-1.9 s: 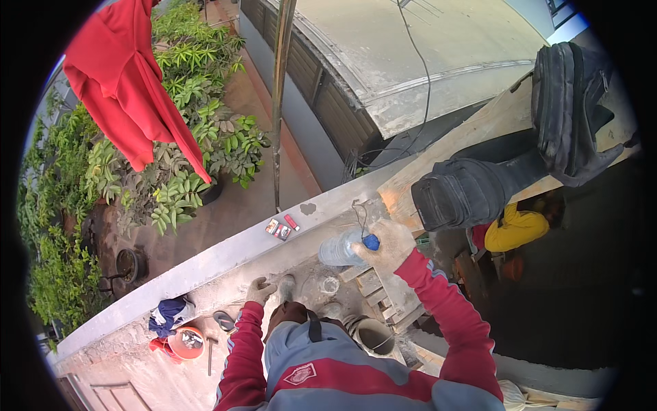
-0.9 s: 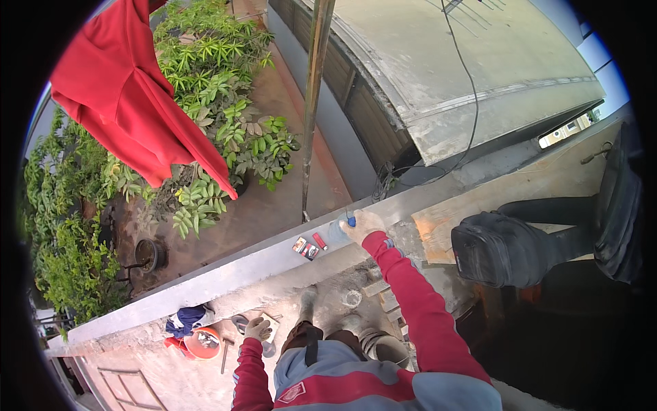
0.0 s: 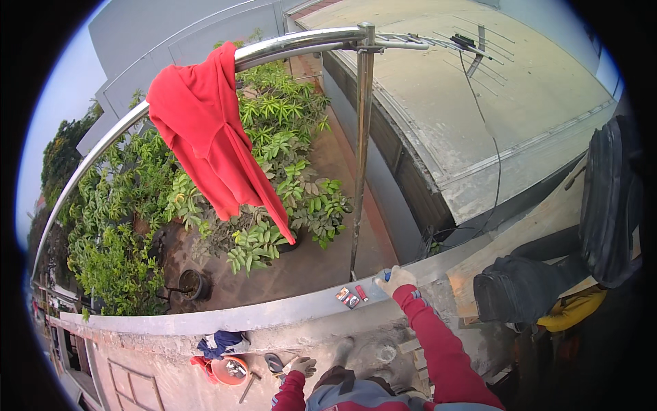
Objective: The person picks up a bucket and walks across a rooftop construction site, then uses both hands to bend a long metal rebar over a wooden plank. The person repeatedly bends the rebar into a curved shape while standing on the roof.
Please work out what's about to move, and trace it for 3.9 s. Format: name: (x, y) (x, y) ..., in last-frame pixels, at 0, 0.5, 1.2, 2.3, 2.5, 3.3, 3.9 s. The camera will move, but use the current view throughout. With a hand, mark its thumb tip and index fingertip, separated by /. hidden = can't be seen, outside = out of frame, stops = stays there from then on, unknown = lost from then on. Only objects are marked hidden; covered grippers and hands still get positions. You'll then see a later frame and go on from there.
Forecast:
left hand: (314, 359)/(314, 360) (320, 354)/(320, 353) (408, 346)/(406, 341) (501, 365)/(499, 367) (506, 362)/(505, 362) (533, 373)/(532, 373) (518, 337)/(516, 336)
right hand: (380, 281)/(397, 274) (403, 307)/(409, 309) outside unknown

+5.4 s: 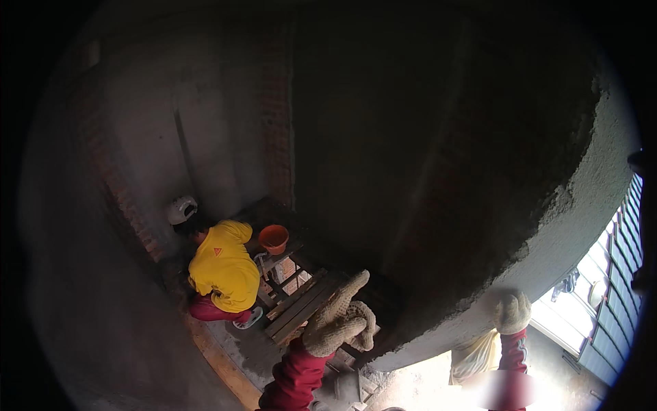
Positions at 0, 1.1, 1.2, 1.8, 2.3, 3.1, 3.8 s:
left hand: (360, 326)/(359, 273) (220, 389)/(185, 369) (261, 391)/(236, 374) outside outside outside outside
right hand: (500, 302)/(507, 300) (505, 296)/(512, 289) (502, 297)/(509, 290) outside outside outside outside

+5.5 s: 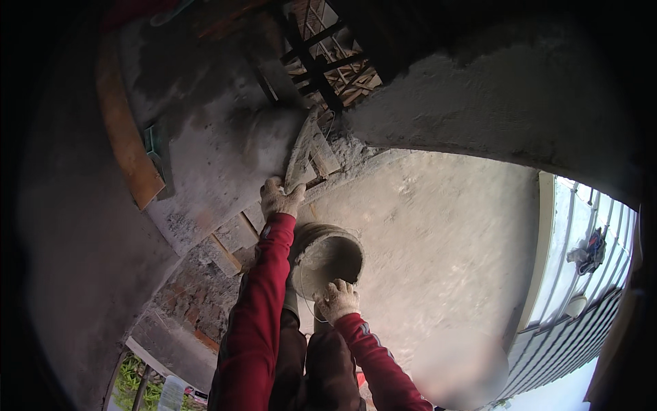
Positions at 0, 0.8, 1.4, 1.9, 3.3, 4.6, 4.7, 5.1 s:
cement-stained bucket stack with wire handle: (326, 261) (313, 251) (303, 243) (303, 243) (312, 243) (429, 388) (432, 394) (448, 397)
mortar-caked bucket with wire handle: (282, 144) (309, 257) (336, 278) (325, 268) (316, 275) (462, 354) (461, 364) (457, 381)
left hand: (299, 191)/(279, 184) (271, 315)/(269, 295) (320, 330)/(308, 318) (311, 290)/(278, 285) (278, 286)/(267, 257) (291, 306)/(282, 287) (315, 295)/(303, 272) (352, 311)/(342, 299)
right hand: (318, 297)/(329, 290) (419, 253)/(404, 243) (406, 243)/(391, 245) (347, 255)/(373, 233) (345, 265)/(342, 246) (465, 345)/(455, 340) (467, 350)/(458, 344) (459, 375)/(453, 369)

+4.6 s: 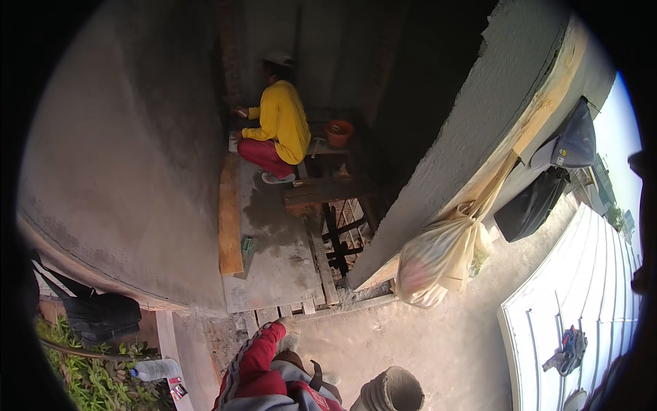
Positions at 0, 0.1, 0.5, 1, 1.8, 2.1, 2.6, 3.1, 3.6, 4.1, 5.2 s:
cement-stained bucket stack with wire handle: (368, 399) (370, 408) outside outside (543, 330) (558, 284) (564, 243) (572, 235) (573, 232) (578, 229) (584, 214)
mortar-caked bucket with wire handle: (395, 390) (397, 401) outside outside (536, 335) (551, 287) (559, 252) (567, 243) (570, 245) (574, 241) (582, 225)
left hand: (299, 333)/(297, 328) (313, 329)/(310, 321) (328, 348)/(324, 346) (415, 317)/(414, 319) (481, 283)/(480, 287) (483, 263)/(480, 266) (510, 216)/(507, 219) (516, 218)/(513, 221) (535, 200)/(532, 203) (554, 207)/(551, 206) (562, 192)/(559, 192)
right hand: (401, 392)/(394, 390) (403, 397)/(397, 396) outside outside (535, 350)/(533, 350) (555, 305)/(553, 304) (564, 265)/(563, 264) (571, 253)/(570, 252) (574, 251)/(574, 251) (578, 246)/(577, 246) (586, 228)/(586, 228)

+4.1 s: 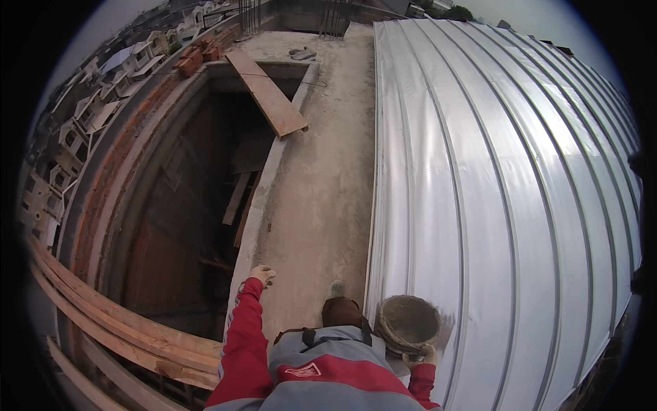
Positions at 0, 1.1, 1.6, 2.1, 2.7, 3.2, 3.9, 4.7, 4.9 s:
cement-stained bucket stack with wire handle: (396, 350) (405, 156) (394, 96) (384, 72) (373, 48) (360, 34) (342, 24) hidden hidden
mortar-caked bucket with wire handle: (409, 322) (418, 155) (402, 97) (390, 69) (375, 46) (354, 27) (331, 19) (297, 38) (290, 43)
left hand: (273, 273)/(269, 269) (291, 113)/(288, 117) (312, 99)/(310, 103) (312, 81)/(312, 83) (312, 62)/(310, 66) (334, 62)/(332, 67) (331, 64)/(329, 70) (340, 57)/(339, 61) (342, 57)/(342, 62)
right hand: (431, 347)/(428, 347) (435, 149)/(433, 149) (415, 90)/(412, 90) (400, 66)/(399, 67) (382, 43)/(383, 44) (366, 26)/(365, 27) (344, 14)/(344, 15) (307, 29)/(306, 31) (300, 33)/(299, 34)

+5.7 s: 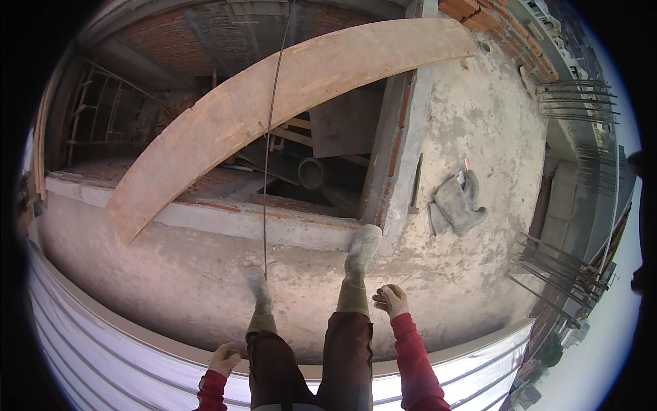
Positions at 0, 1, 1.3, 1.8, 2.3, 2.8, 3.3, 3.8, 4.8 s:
left hand: (238, 357)/(235, 347) (240, 361)/(238, 351) (224, 370)/(222, 360) (202, 370)/(201, 361) (243, 386)/(242, 378) (250, 397)/(249, 390) (232, 396)/(231, 393) (182, 395)/(181, 392) (139, 366)/(146, 373)
right hand: (385, 286)/(383, 286) (383, 300)/(382, 302) (337, 302)/(337, 303) (301, 357)/(308, 355) (353, 352)/(356, 350) (358, 333)/(359, 332) (285, 355)/(293, 351) (201, 376)/(209, 375) (133, 304)/(144, 303)

